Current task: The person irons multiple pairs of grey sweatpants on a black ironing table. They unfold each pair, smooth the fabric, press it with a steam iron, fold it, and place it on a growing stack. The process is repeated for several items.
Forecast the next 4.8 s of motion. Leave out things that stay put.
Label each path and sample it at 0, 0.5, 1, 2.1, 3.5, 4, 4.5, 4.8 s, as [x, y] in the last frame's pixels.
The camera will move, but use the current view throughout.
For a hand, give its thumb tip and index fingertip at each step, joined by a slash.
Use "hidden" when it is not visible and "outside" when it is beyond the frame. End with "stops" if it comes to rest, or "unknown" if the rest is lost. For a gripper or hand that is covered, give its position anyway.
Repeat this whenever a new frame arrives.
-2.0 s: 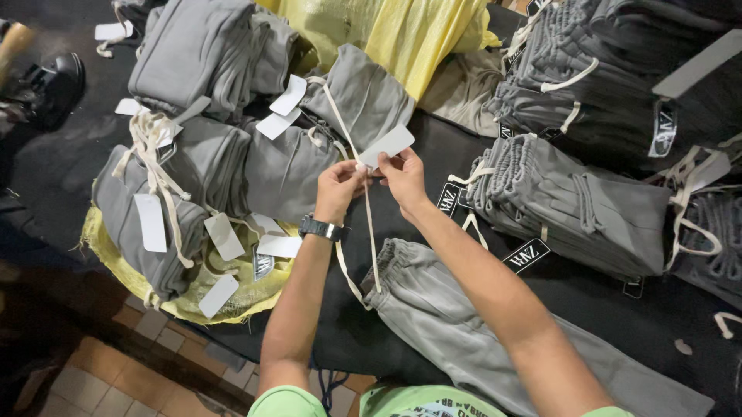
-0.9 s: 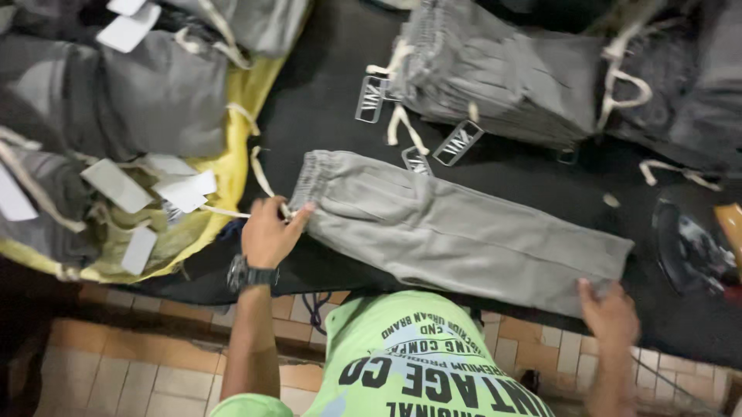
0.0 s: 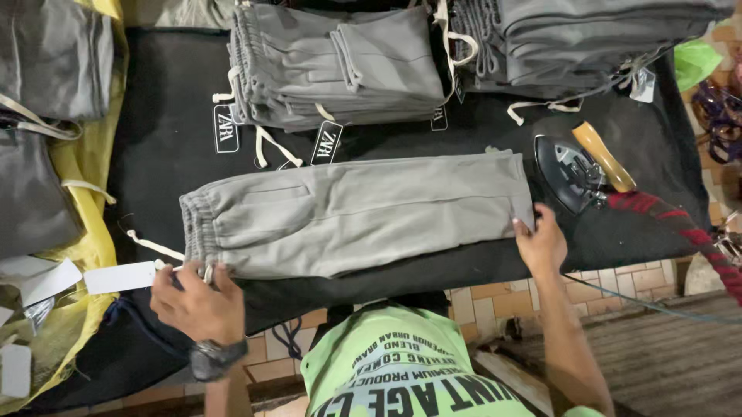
grey sweatpants: [357, 214] [356, 212] [382, 218] [369, 223] [372, 245] [369, 224] [385, 208] [379, 210]
steam iron with wooden handle: [580, 171] [580, 171] [580, 171] [578, 214] [407, 201] [487, 211] [414, 263] [587, 193]
left hand: [221, 267]/[200, 262] [326, 277]/[318, 276] [320, 270]/[312, 261] [221, 217]/[178, 207] [310, 243]/[297, 246] [346, 286]/[340, 280] [290, 223]/[281, 188] [291, 217]/[282, 176]
right hand: [517, 218]/[539, 204] [527, 191]/[541, 188] [531, 198]/[546, 189] [582, 212]/[598, 203] [412, 191]/[402, 172] [491, 207]/[495, 194] [414, 263]/[402, 246] [585, 182]/[599, 172]

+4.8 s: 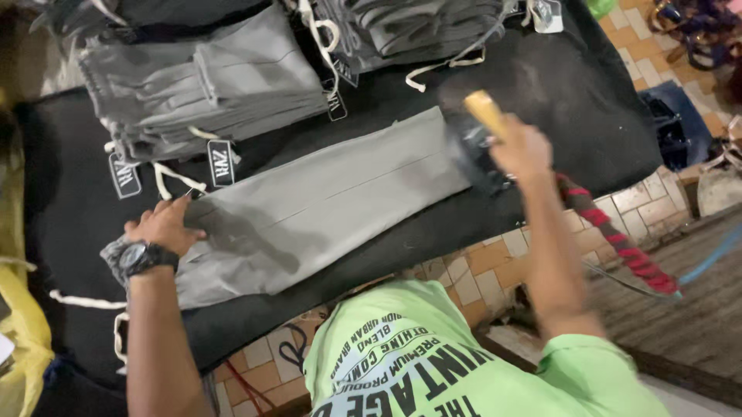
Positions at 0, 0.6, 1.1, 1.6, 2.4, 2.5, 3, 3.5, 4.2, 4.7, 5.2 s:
grey sweatpants: [296, 214] [283, 228] [286, 219] [290, 219] [299, 214] [294, 215] [315, 227] [316, 211] [295, 219] [289, 213] [303, 202]
steam iron with wooden handle: [487, 151] [508, 130] [508, 130] [508, 130] [481, 139] [449, 146] [287, 189] [186, 245] [444, 126] [382, 207] [213, 301]
left hand: [205, 240]/[189, 201] [94, 261]/[100, 245] [184, 323]/[173, 316] [149, 312]/[123, 326] [150, 298]/[122, 316] [151, 300]/[126, 314] [157, 295]/[143, 312] [151, 298]/[148, 305] [163, 291]/[146, 318] [150, 295]/[130, 316] [118, 310]/[134, 307]
right hand: [491, 140]/[504, 127] [409, 152]/[394, 140] [459, 182]/[439, 174] [447, 173]/[461, 172] [494, 127]/[507, 120] [465, 133]/[478, 122] [298, 173]/[295, 159] [182, 229]/[175, 216] [447, 116]/[459, 106] [396, 196]/[390, 184] [223, 287]/[209, 277]

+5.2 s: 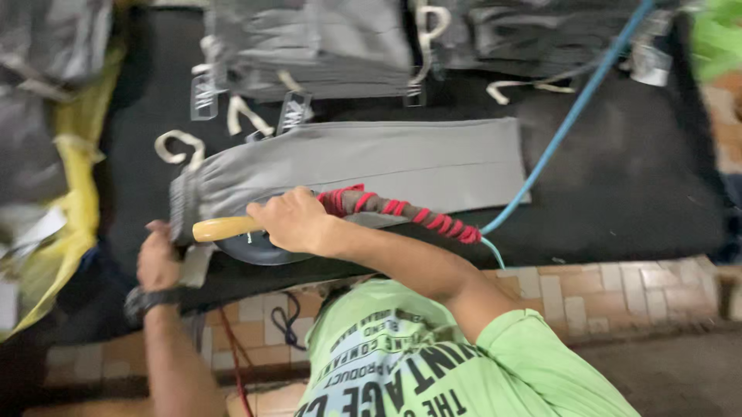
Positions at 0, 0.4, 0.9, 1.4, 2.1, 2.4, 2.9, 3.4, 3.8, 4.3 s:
grey sweatpants: [354, 168] [347, 173] [321, 175] [338, 170] [302, 175] [259, 192] [261, 194] [332, 208] outside [294, 18]
steam iron with wooden handle: [257, 237] [539, 154] [570, 142] stops
left hand: [161, 222]/[173, 223] [169, 247]/[167, 251] [336, 219]/[323, 209] [366, 201]/[349, 172] [288, 171]/[274, 168] [201, 226]/[181, 231] [200, 243]/[165, 254] [247, 193]/[242, 182] outside [139, 67]/[98, 68]
right hand: [272, 226]/[261, 214] [551, 153]/[564, 148] [494, 183]/[507, 188] [521, 174]/[531, 179] [352, 217]/[380, 190] [343, 233]/[341, 199] [332, 216]/[338, 189] [423, 200]/[429, 194] [438, 18]/[440, 2] [412, 134]/[430, 114]

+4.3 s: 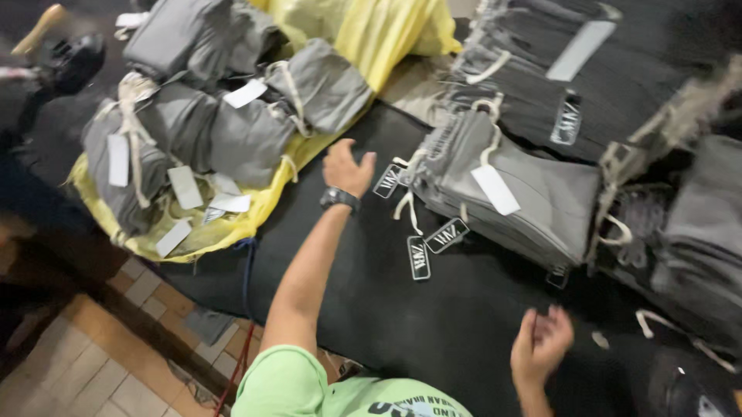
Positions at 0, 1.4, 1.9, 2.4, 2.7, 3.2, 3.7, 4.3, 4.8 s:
grey sweatpants: [321, 87] [384, 322] [508, 352] [417, 297] [431, 296] [431, 296] [448, 300] [463, 318] [454, 343]
steam iron with wooden handle: [693, 394] [693, 394] [693, 394] [693, 394] [693, 394] [693, 394] [693, 394] [693, 394] outside
left hand: [371, 154]/[350, 142] [351, 248]/[321, 228] [390, 260]/[381, 235] [363, 321]/[357, 289] [370, 307]/[377, 296] [365, 288]/[365, 281] [375, 294]/[387, 278] [451, 293]/[453, 276] [414, 290]/[404, 270]
right hand: [530, 316]/[556, 311] [448, 379]/[449, 374] outside [539, 416]/outside [566, 412]/outside [577, 413]/[607, 410] [624, 377]/[633, 380] [574, 364]/[596, 358] outside

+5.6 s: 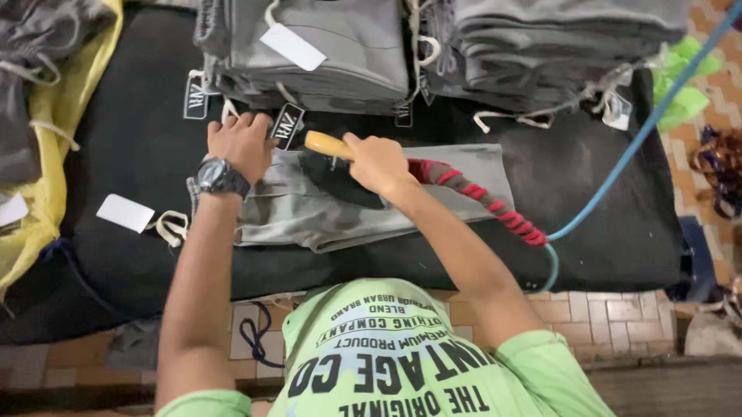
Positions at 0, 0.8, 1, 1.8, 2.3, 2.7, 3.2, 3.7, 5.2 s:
grey sweatpants: [348, 206] [332, 181] [339, 171] [342, 188] [363, 191] [354, 182] [353, 187] [325, 205] [332, 190]
steam iron with wooden handle: [345, 170] [424, 181] [364, 195] [369, 172] [241, 178] [317, 221] [533, 176] [563, 170] [563, 170]
left hand: [277, 141]/[270, 127] [301, 232]/[299, 221] [304, 251]/[307, 240] [201, 152]/[181, 159] [205, 203]/[169, 195] [187, 226]/[158, 223] [217, 178]/[201, 140] [163, 211]/[182, 189] [396, 217]/[393, 185]
right hand: [357, 164]/[350, 146] [446, 176]/[438, 158] [372, 194]/[362, 181] [386, 162]/[399, 149] [254, 172]/[252, 157] [332, 220]/[314, 204] [539, 171]/[555, 154] [451, 154]/[445, 131] [441, 180]/[449, 167]

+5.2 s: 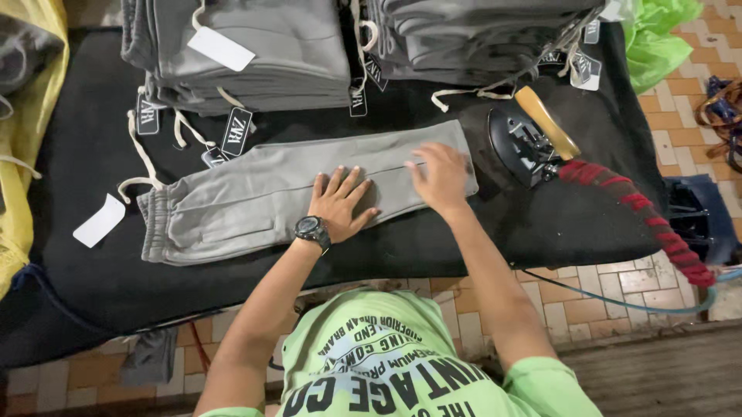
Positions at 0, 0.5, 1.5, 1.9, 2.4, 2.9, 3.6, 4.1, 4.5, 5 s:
grey sweatpants: [307, 191] [312, 187] [328, 184] [314, 189] [291, 183] [319, 170] [311, 182] [296, 186] [280, 184] [229, 194]
steam iron with wooden handle: [527, 141] [525, 138] [263, 149] [298, 158] [417, 167] [248, 211] [318, 210] [508, 153] [497, 147] [497, 147]
left hand: [373, 210]/[366, 177] [264, 158]/[265, 149] [206, 197]/[183, 185] [163, 194]/[150, 189] [147, 240]/[152, 249] [161, 233]/[164, 241] [158, 242]/[166, 250] [185, 229]/[142, 231] [349, 234]/[327, 197] [197, 228]/[206, 228]
right hand: [416, 166]/[423, 151] [551, 139]/[569, 125] [297, 132]/[287, 118] [333, 149]/[321, 132] [441, 159]/[447, 148] [276, 195]/[265, 180] [347, 202]/[336, 190] [524, 143]/[541, 125] [426, 158]/[447, 147] [325, 225]/[323, 193]

